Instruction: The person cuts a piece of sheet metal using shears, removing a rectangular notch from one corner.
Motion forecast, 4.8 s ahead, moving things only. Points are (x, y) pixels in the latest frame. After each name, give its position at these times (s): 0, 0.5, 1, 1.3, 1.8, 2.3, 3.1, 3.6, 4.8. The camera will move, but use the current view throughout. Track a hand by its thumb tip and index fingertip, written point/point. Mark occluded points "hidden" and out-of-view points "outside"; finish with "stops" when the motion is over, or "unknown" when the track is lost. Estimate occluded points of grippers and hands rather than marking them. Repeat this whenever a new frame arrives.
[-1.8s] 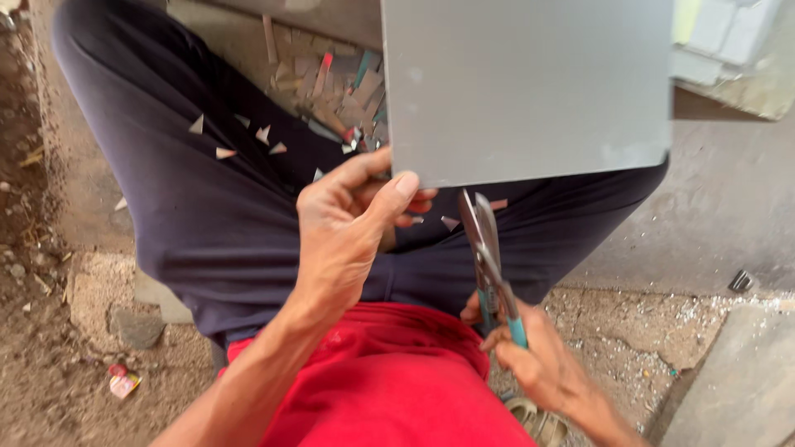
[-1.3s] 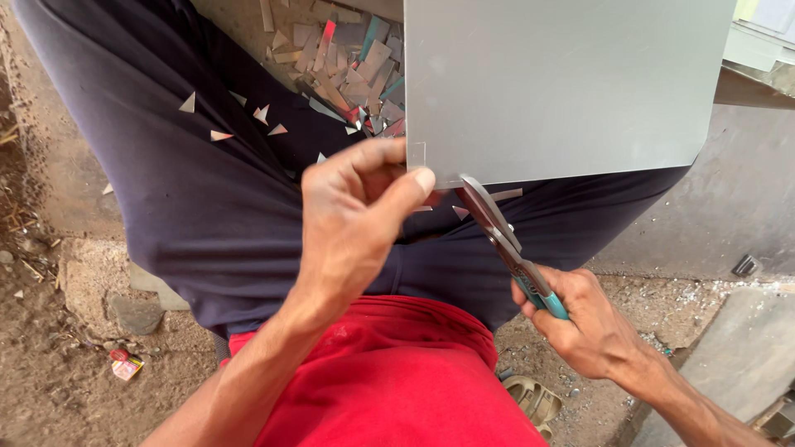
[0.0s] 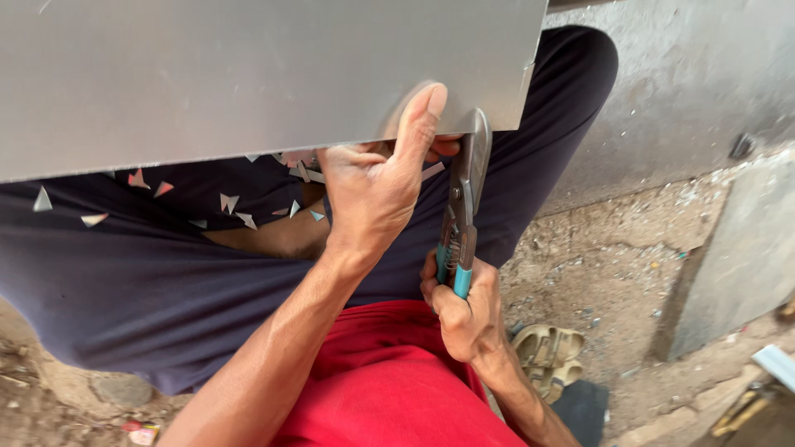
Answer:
teal-handled metal shears: (463, 205) (460, 274) (428, 257) (430, 248) (467, 265) (479, 227) (493, 222) (524, 218) (332, 231)
dull grey metal sheet: (273, 72) (274, 98) (271, 85) (269, 86) (315, 86) (264, 73) (220, 59) (197, 44) outside
left hand: (438, 108)/(438, 90) (277, 260)/(252, 173) (286, 246)/(261, 164) (284, 255)/(264, 172) (327, 299)/(314, 247) (466, 159)/(472, 150) (472, 162)/(455, 155) (488, 119)/(486, 114) (23, 231)/(33, 193)
right hand: (441, 291)/(428, 282) (501, 362)/(465, 294) (472, 359)/(430, 285) (465, 318)/(462, 315) (480, 336)/(462, 317) (454, 314)/(436, 255) (515, 274)/(511, 263) (495, 300)/(481, 287) (373, 333)/(338, 289)

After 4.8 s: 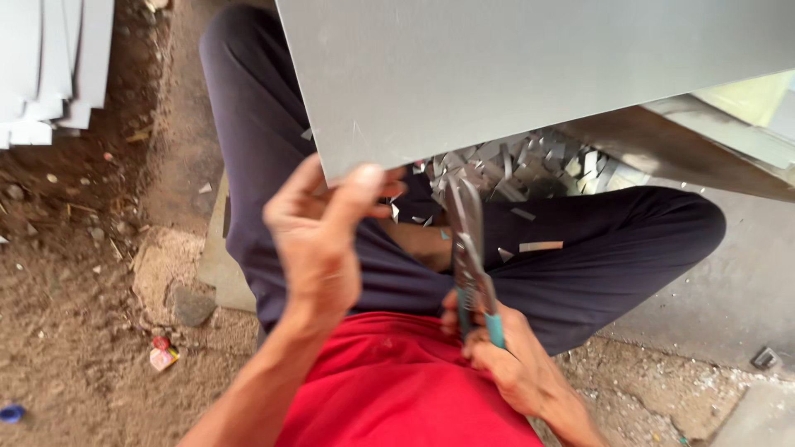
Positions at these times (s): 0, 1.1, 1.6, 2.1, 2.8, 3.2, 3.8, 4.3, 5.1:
teal-handled metal shears: (471, 261) (546, 278) (551, 288) (556, 280) (514, 304) (530, 272) (478, 228) (467, 208) (510, 243)
dull grey metal sheet: (497, 65) (479, 118) (489, 141) (482, 147) (534, 83) (544, 67) (534, 53) (512, 57) (542, 110)
left hand: (369, 174)/(372, 153) (507, 205)/(512, 236) (561, 230)/(558, 225) (559, 238)/(553, 238) (539, 207)/(524, 193) (492, 208)/(475, 189) (429, 163)/(400, 100) (413, 167)/(390, 110) (506, 200)/(491, 158)
right hand: (480, 351)/(451, 307) (548, 354)/(525, 319) (541, 357)/(520, 303) (538, 335)/(522, 315) (534, 344)/(532, 335) (538, 328)/(534, 325) (515, 307)/(468, 262) (499, 273)/(483, 264) (519, 313)/(504, 299)

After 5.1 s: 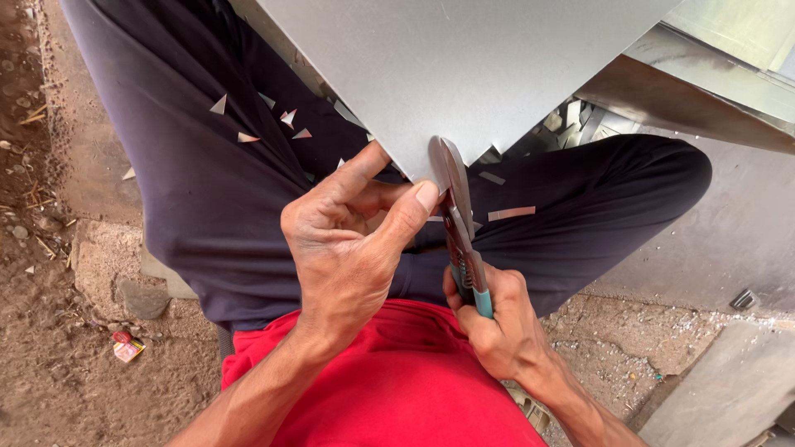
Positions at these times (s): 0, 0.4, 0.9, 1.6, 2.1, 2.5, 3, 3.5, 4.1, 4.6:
teal-handled metal shears: (458, 226) (482, 272) (505, 283) (529, 283) (515, 286) (519, 282) (473, 304) (458, 272) (529, 281) (527, 262)
dull grey metal sheet: (460, 65) (487, 67) (525, 87) (474, 127) (463, 124) (481, 135) (567, 160) (548, 127) outside outside
left hand: (424, 194)/(403, 137) (474, 206)/(452, 145) (490, 176)/(483, 150) (547, 232)/(541, 223) (547, 227)/(528, 218) (551, 228)/(536, 216) (408, 250)/(406, 215) (398, 238)/(357, 227) (633, 326)/(616, 227) (511, 126)/(501, 113)
right hand: (470, 309)/(454, 292) (482, 343)/(465, 333) (494, 358)/(478, 344) (508, 365)/(491, 314) (499, 359)/(485, 329) (503, 352)/(492, 343) (498, 390)/(467, 338) (493, 344)/(482, 340) (517, 353)/(509, 340) (517, 322)/(505, 315)

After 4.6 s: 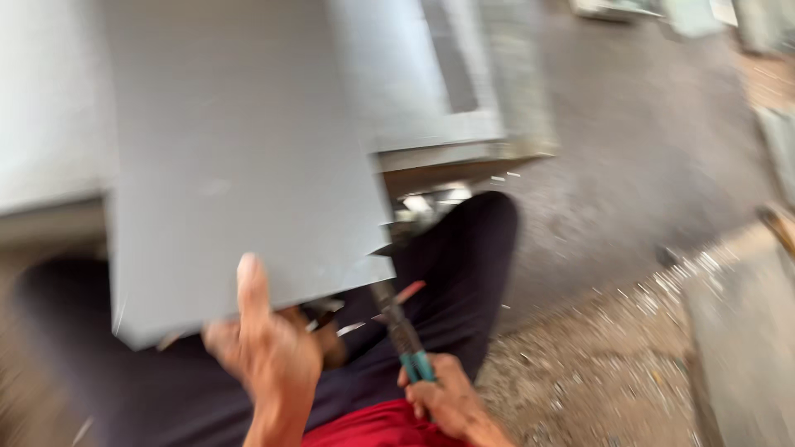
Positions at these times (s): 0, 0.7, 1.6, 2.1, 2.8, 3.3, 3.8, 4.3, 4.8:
teal-handled metal shears: (401, 333) (97, 420) (297, 351) (231, 359) (224, 360) (238, 353) (340, 359) (350, 344) (351, 324)
dull grey metal sheet: (242, 161) outside outside outside outside hidden hidden hidden hidden
shiny silver metal sheet: (385, 68) (385, 68) (162, 120) (267, 119) (298, 166) (281, 183) (186, 260) (183, 276) (207, 275)
left hand: (247, 259)/(255, 251) outside outside (20, 368)/(52, 344) (52, 355)/(71, 332) outside/(19, 348) (259, 299)/(271, 282) (297, 287)/(305, 279) (307, 291)/(315, 287)
right hand: (415, 390)/(407, 389) outside (316, 431)/(299, 424) outside/(239, 417) (246, 445)/(228, 414) (264, 426)/(253, 416) outside/(313, 392) (342, 431)/(319, 376) (335, 404)/(320, 375)

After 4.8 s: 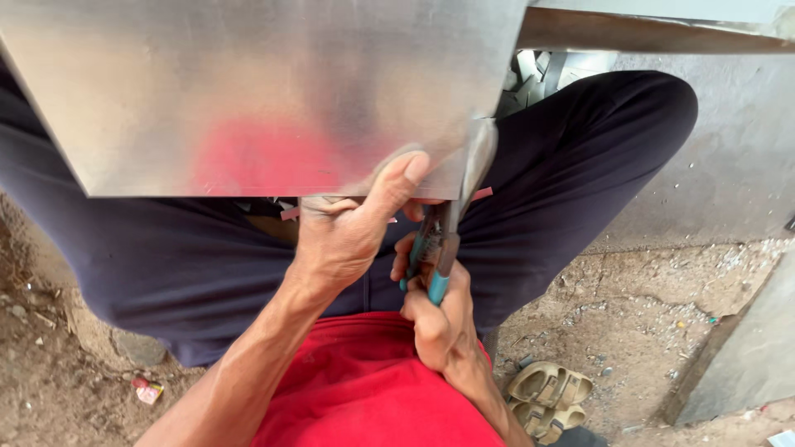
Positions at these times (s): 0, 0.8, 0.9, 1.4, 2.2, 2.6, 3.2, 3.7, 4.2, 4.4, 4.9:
teal-handled metal shears: (450, 214) (458, 203) (412, 193) (348, 176) (339, 216) (342, 193) (459, 257) (447, 259) (459, 265) (452, 255) (420, 279)
shiny silver metal sheet: (267, 93) (163, 18) (133, 12) (88, 24) (140, 38) (174, 56) (167, 56) (320, 94) (348, 99) (347, 106) (381, 94)
left hand: (415, 164)/(422, 158) (220, 156)/(211, 127) (172, 182)/(139, 125) (124, 178)/(76, 114) (169, 172)/(134, 103) (190, 166)/(150, 104) (180, 191)/(202, 148) (438, 191)/(447, 183) (459, 193)/(458, 177) (464, 188)/(459, 173) (244, 157)/(244, 131)
right hand: (416, 301)/(400, 261) (467, 277)/(459, 265) (448, 274)/(424, 231) (400, 263)/(361, 217) (354, 322)/(328, 256) (357, 286)/(345, 266) (444, 339)/(431, 320) (416, 345)/(405, 294) (427, 344)/(418, 308) (425, 336)/(414, 306) (425, 371)/(405, 332)

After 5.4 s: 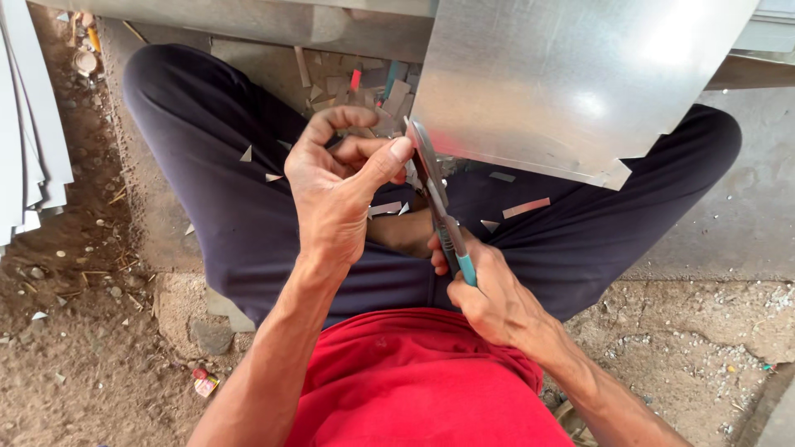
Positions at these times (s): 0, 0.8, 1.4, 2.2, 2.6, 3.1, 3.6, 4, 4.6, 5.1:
teal-handled metal shears: (439, 205) (474, 257) (488, 232) (420, 195) (399, 170) (479, 205) (519, 226) (472, 194) (463, 206) (541, 241)
shiny silver metal sheet: (571, 81) outside outside outside outside outside outside (557, 36) (559, 69) (433, 37)
left hand: (401, 144)/(374, 116) outside/(494, 113) outside (243, 149)/(253, 132) (250, 160)/(229, 154) outside/(233, 66) (438, 103)/(443, 97) (404, 86)/(408, 93) outside/(407, 50) (549, 121)/(552, 126)
right hand: (459, 285)/(437, 246) (479, 309)/(473, 302) (501, 296)/(486, 292) (466, 265)/(433, 223) (463, 222)/(434, 195) (534, 249)/(531, 241) (539, 295)/(520, 273) (481, 276)/(459, 252) (485, 281)/(475, 275) (523, 324)/(501, 285)

